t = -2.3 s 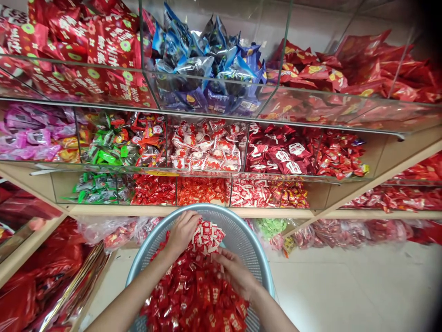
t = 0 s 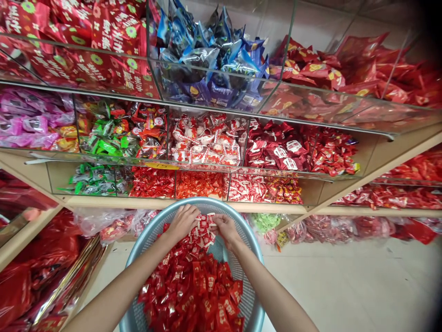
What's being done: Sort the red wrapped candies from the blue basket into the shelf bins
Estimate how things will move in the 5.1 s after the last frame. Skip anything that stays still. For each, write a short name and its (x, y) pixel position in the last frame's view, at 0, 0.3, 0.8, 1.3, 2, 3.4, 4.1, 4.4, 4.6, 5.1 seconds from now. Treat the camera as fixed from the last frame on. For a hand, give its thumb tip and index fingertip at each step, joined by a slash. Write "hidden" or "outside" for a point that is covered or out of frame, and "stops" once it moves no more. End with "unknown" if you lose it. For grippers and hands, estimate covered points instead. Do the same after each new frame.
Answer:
handful of red-and-white wrapped candies: (211, 221) (206, 220) (211, 220) (259, 183) (256, 183) hidden hidden hidden hidden hidden
left hand: (198, 219)/(200, 217) (198, 220)/(201, 215) (201, 224)/(206, 216) (196, 230)/(201, 218) (176, 234)/(179, 222) (185, 224)/(188, 223) (189, 238)/(190, 236) (191, 238)/(191, 238) (190, 234)/(190, 233) (192, 214)/(192, 213)
right hand: (212, 216)/(215, 218) (205, 215)/(211, 215) (206, 215)/(212, 216) (253, 190)/(256, 180) (252, 184)/(253, 181) (201, 216)/(206, 222) (212, 221)/(218, 226) (211, 219)/(215, 223) stops

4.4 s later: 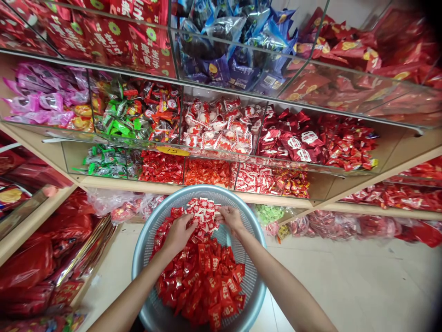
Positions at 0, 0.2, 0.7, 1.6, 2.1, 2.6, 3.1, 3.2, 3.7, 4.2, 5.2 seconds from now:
handful of red-and-white wrapped candies: (219, 215) (218, 212) (219, 213) (219, 219) (221, 219) (219, 218) (218, 219) (219, 219) (218, 220) (219, 219) (231, 228)
left hand: (197, 222)/(197, 222) (197, 218)/(196, 217) (199, 199)/(199, 199) (189, 203)/(189, 203) (195, 200)/(192, 199) unknown
right hand: (217, 206)/(220, 210) (216, 204)/(218, 209) (218, 204)/(219, 210) (218, 209)/(220, 214) (219, 211)/(221, 215) (217, 212)/(219, 214) (217, 213)/(219, 214) (218, 214)/(221, 214) (217, 214)/(219, 215) (216, 215)/(218, 215) (226, 219)/(226, 219)

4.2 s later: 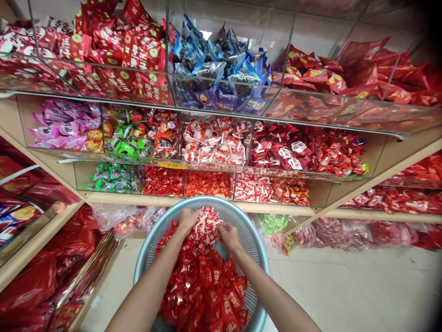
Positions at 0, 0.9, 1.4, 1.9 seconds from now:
handful of red-and-white wrapped candies: (220, 231) (232, 239) (230, 236) (264, 197)
left hand: (198, 212)/(197, 220) (236, 231)/(245, 241) unknown
right hand: (217, 226)/(219, 226) (226, 230)/(227, 230) (229, 230)/(229, 230) (259, 197)/(257, 198)

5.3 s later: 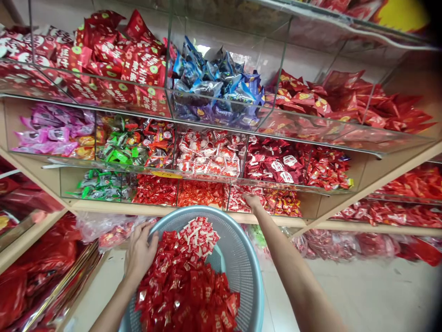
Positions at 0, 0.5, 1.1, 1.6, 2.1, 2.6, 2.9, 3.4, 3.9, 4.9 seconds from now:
handful of red-and-white wrapped candies: (245, 196) (235, 218) (201, 240) (195, 239) (199, 240) (199, 244) (195, 248) (200, 245) stops
left hand: (156, 233)/(156, 225) (156, 233)/(157, 224) (156, 234)/(157, 224) (156, 234)/(158, 224) (156, 234)/(157, 224) (197, 258)/(198, 251) (191, 256)/(190, 253) (183, 242)/(180, 240) (186, 237)/(184, 235) (196, 252)/(199, 245)
right hand: (242, 193)/(244, 195) (238, 215)/(240, 219) (197, 244)/(197, 246) (191, 243)/(191, 244) (195, 241)/(196, 243) (194, 238)/(195, 246) (190, 241)/(191, 251) (200, 238)/(199, 247) unknown

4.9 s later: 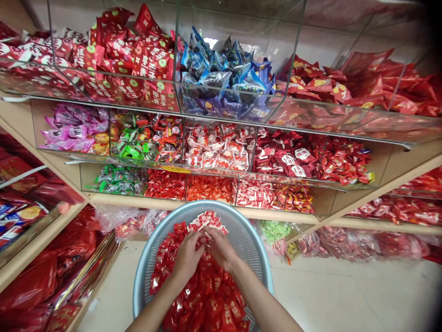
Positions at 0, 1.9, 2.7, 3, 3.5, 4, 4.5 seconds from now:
handful of red-and-white wrapped candies: (208, 238) (247, 193) (248, 190) hidden hidden hidden hidden
handful of red-and-white wrapped candies: hidden hidden hidden hidden (255, 208) (229, 228) (227, 230)
left hand: (205, 244)/(208, 237) (158, 225)/(162, 216) (160, 226)/(164, 218) (160, 225)/(165, 218) (159, 225)/(164, 218) (207, 224)/(211, 215) (203, 223)/(209, 213)
right hand: (206, 228)/(206, 229) (238, 198)/(245, 191) (242, 190)/(246, 191) (250, 189)/(255, 190) (251, 201)/(255, 201) (226, 224)/(229, 224) (224, 226)/(227, 226)

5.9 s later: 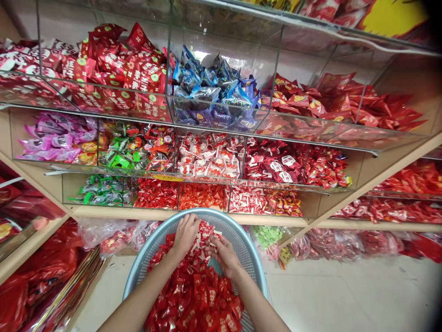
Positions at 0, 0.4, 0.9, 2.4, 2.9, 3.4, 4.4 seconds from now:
handful of red-and-white wrapped candies: (215, 241) (211, 244) (202, 245) (206, 243) (204, 241) (239, 206) (237, 200)
left hand: (199, 225)/(202, 223) (184, 240)/(190, 235) (201, 249)/(200, 255) (197, 246)/(198, 247) (197, 246)/(198, 246) (200, 248)/(201, 247) (184, 254)/(186, 248)
right hand: (210, 236)/(211, 238) (207, 239)/(208, 242) (199, 237)/(197, 244) (203, 230)/(207, 236) (199, 230)/(206, 235) (233, 203)/(235, 207) (233, 212)/(233, 205)

